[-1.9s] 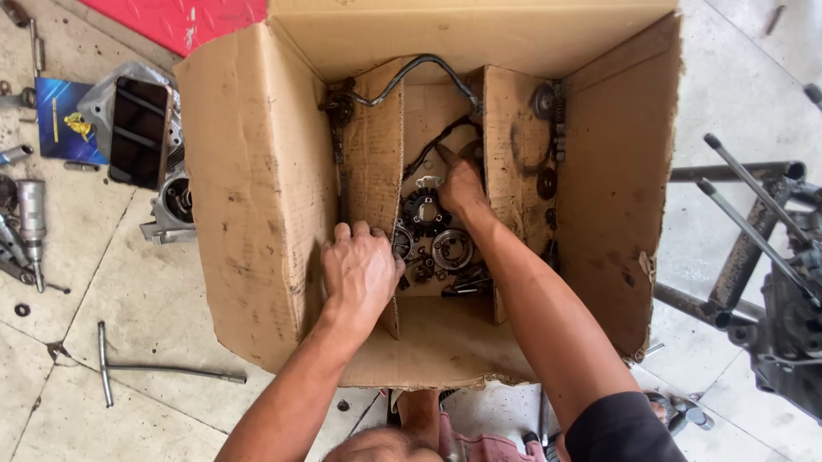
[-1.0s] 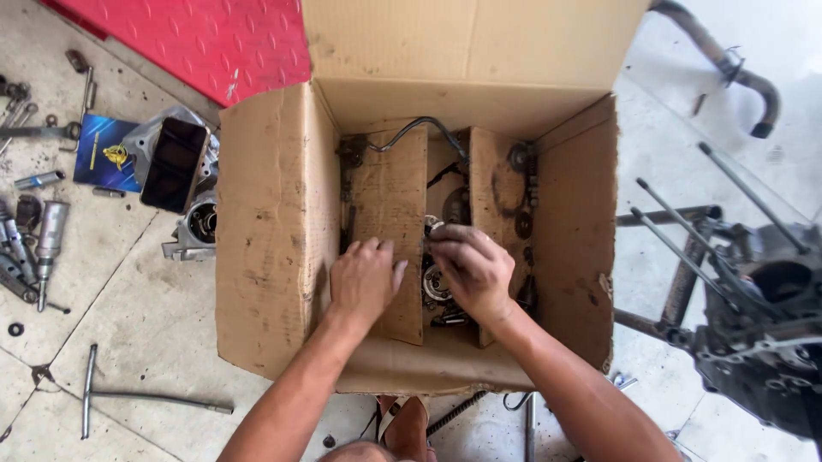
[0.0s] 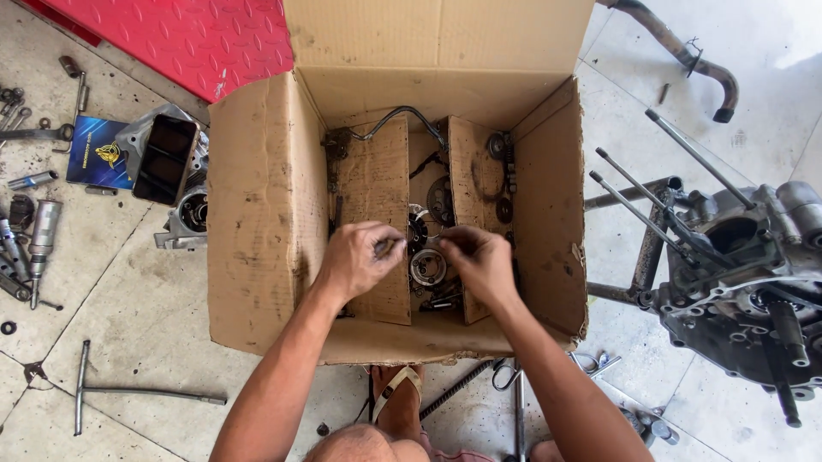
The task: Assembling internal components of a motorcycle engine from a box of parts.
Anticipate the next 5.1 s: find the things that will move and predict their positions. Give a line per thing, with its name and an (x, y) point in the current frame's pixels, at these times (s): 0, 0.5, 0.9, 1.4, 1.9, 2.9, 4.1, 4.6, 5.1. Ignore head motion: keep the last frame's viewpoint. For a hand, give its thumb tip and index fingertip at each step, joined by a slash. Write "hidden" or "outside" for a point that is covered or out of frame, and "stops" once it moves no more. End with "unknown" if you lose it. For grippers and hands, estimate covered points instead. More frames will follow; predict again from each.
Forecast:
steel camshaft: hidden (344, 289) (344, 289) (344, 289) (344, 289) (344, 289) (341, 268) stops
bent black cable with end fitting: (398, 110) (398, 110) (398, 110) (398, 110) (398, 110) (398, 110) (398, 110) (397, 108) (406, 186)
small dark metal pin: (434, 240) (488, 222) (501, 210) hidden hidden hidden hidden hidden hidden
left hand: (402, 242)/(398, 245) (313, 175)/(294, 159) (306, 151)/(272, 123) (303, 155)/(266, 128) (304, 152)/(267, 124) (299, 143)/(264, 116) stops
right hand: (443, 246)/(442, 239) (486, 225)/(485, 217) (499, 211)/(501, 206) (369, 268)/(355, 255) (357, 239)/(352, 202) (357, 253)/(353, 250) (363, 264)/(352, 257) (353, 184)/(336, 143) (370, 243)/(359, 225)

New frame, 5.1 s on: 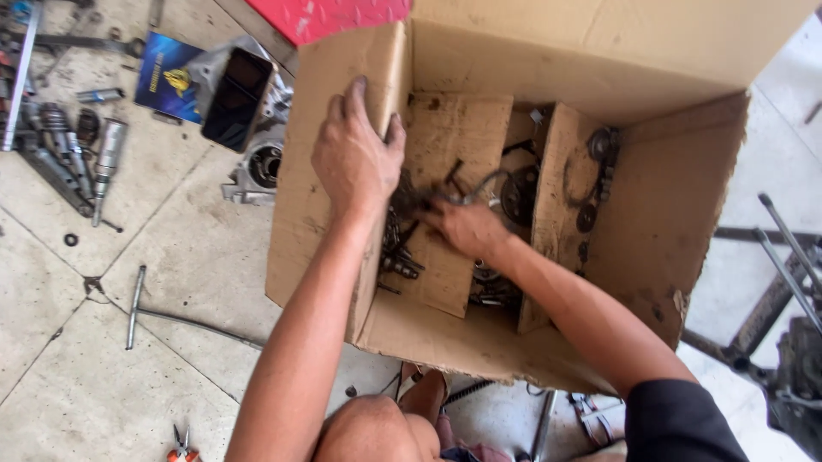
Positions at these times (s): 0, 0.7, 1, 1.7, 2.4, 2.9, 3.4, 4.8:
cardboard inner flap: (452, 180) (442, 193) (427, 199) (422, 215) (419, 210) (417, 214) (416, 225) (413, 225)
oil-stained cardboard inner flap: (565, 205) (565, 205) (565, 205) (565, 205) (565, 205) (565, 205) (591, 221) (556, 247)
bent black cable with end fitting: (488, 180) (451, 154) stops
black stator coil with wire: (484, 228) (484, 228) (484, 228) (463, 236) (465, 230) stops
left hand: (391, 119)/(359, 85) (431, 131)/(369, 82) (429, 171)/(369, 82) (422, 165)/(372, 83) (422, 167)/(374, 83) (418, 164)/(374, 83) (425, 160)/(373, 140) (413, 155)/(355, 141)
right hand: (434, 232)/(424, 211) (404, 263)/(428, 216) (377, 271)/(418, 223) (463, 208)/(452, 204) (458, 272)/(450, 265) (468, 281)/(462, 270) (558, 311)/(549, 293) (587, 377)/(593, 372)

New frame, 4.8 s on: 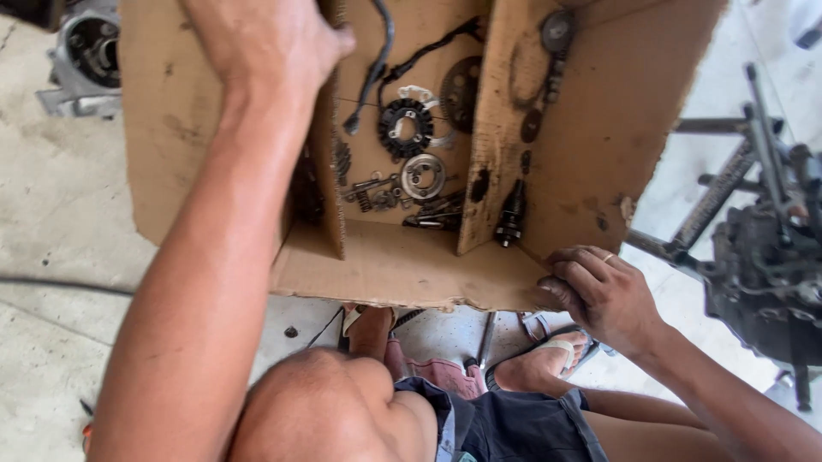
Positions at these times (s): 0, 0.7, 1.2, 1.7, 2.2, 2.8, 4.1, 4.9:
cardboard inner flap: (329, 128) (379, 79) stops
small grey gear: (557, 31) (557, 31) (557, 31) (534, 50) (539, 101) hidden (515, 86) (515, 86)
small metal washer: hidden hidden hidden hidden hidden (599, 270) (802, 387) hidden
left hand: (319, 34)/(227, 14) (410, 94)/(442, 54) (489, 136)/(497, 101) (501, 70)/(512, 32) (489, 117)/(525, 99) (579, 270)/(596, 245) (784, 380)/(803, 378) (714, 316)/(744, 302)
right hand: (546, 281)/(552, 274) (543, 299)/(538, 288) (554, 303)/(548, 299) (530, 290)/(538, 293) (532, 290)/(538, 290) (613, 292)/(618, 275) (796, 415)/(811, 402) (769, 392)/(784, 387)

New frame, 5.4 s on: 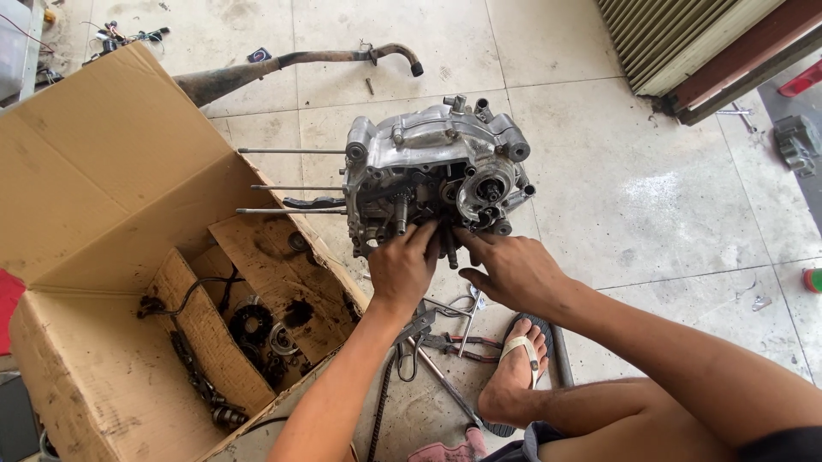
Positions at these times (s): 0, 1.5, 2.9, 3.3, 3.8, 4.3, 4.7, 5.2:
cardboard inner flap: (208, 334) (208, 334) (196, 333) (193, 333) (172, 347) (185, 344) (210, 328) (210, 328)
oil-stained cardboard inner flap: (285, 282) (285, 282) (260, 270) (292, 254) (299, 249) (289, 258) (250, 266) (245, 269)
dark geared shaft: (315, 287) (315, 287) hidden hidden hidden hidden hidden (299, 272)
steel camshaft: (226, 415) (286, 406) (189, 341) stops
left hand: (435, 239)/(437, 226) (261, 393)/(268, 394) (255, 348)/(259, 347) (271, 372)/(271, 389) (233, 389)/(240, 401) (254, 382)/(258, 391) (325, 330)/(333, 327) (362, 299)/(366, 298)
right hand: (470, 271)/(463, 237) (244, 344)/(240, 334) (249, 333)/(246, 327) (310, 299)/(315, 300) (327, 282)/(324, 289) (317, 303)/(314, 299) (267, 299)/(264, 295) (285, 251)/(280, 252)

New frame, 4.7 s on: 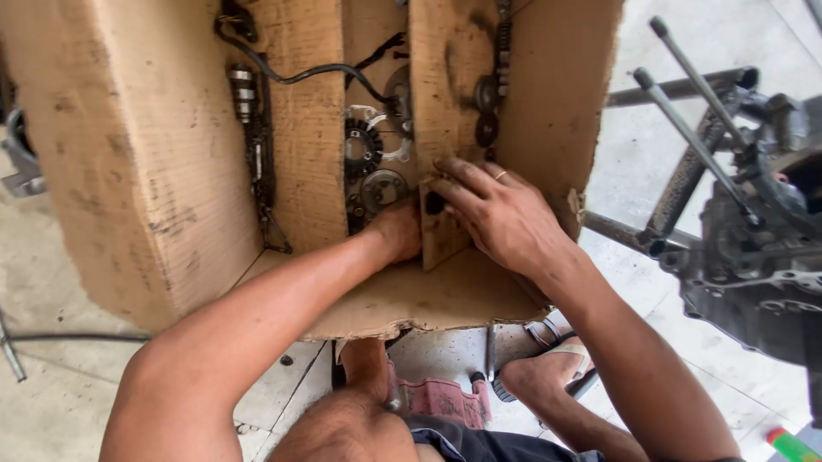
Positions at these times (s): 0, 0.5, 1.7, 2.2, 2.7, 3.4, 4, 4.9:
dark geared shaft: hidden (508, 203) (449, 236) (52, 289) (102, 294) hidden hidden hidden
left hand: (406, 219)/(411, 219) (484, 235)/(487, 238) (418, 198)/(439, 200) outside (78, 299)/(86, 284) (281, 116)/(274, 104) (458, 126)/(461, 115) (438, 132)/(456, 119)
right hand: (450, 202)/(439, 183) (565, 192)/(553, 182) (533, 204)/(521, 195) (546, 184)/(535, 165) (557, 188)/(593, 148) (558, 145)/(588, 106) (552, 149)/(557, 121) (562, 157)/(570, 129)

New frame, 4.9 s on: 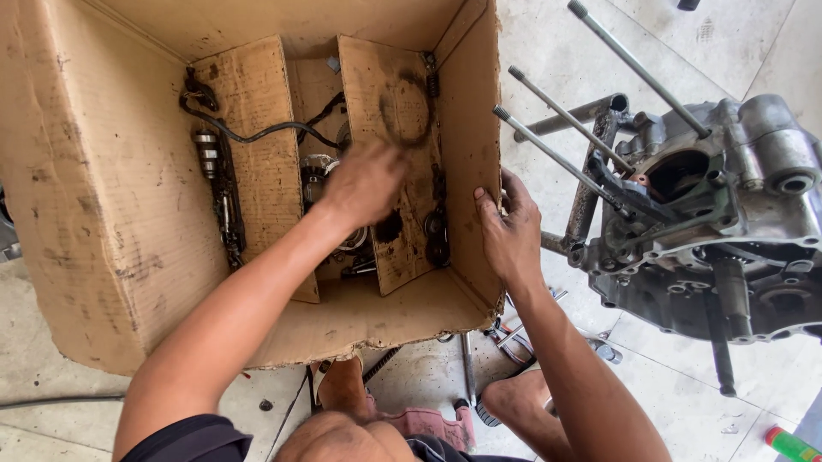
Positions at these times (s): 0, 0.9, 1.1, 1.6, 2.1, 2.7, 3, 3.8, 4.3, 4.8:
cardboard inner flap: (262, 164) (262, 164) (262, 164) (262, 164) (262, 164) (262, 164) (262, 164) (262, 164) (262, 164) (233, 209)
oil-stained cardboard inner flap: (396, 148) (430, 140) (433, 154) (430, 158) (414, 171) (415, 169) (416, 168) (420, 165) (421, 168) (432, 170)
black stator coil with wire: (313, 187) (313, 187) (313, 187) (313, 187) (313, 187) (313, 187) (313, 187) (320, 199) (353, 185) (350, 179)
round silver metal housing: (350, 235) (350, 235) (350, 235) (350, 235) (350, 235) (350, 235) (350, 235) (350, 235) (390, 214) (390, 210)
left hand: (387, 180)/(402, 168) (441, 162)/(454, 183) (414, 144)/(426, 152) (412, 240)/(425, 229) (364, 234)/(392, 212) (330, 228)/(347, 221) (346, 232)/(353, 234) (342, 211)/(334, 187) (357, 215)/(344, 162) (265, 271)/(249, 267)
right hand: (481, 190)/(487, 166) (459, 221)/(501, 147) (466, 216)/(501, 150) (461, 216)/(505, 151) (450, 208)/(483, 133) (448, 214)/(474, 140) (451, 213)/(476, 139) (452, 214)/(480, 141) (453, 212)/(479, 139) (462, 212)/(491, 139)

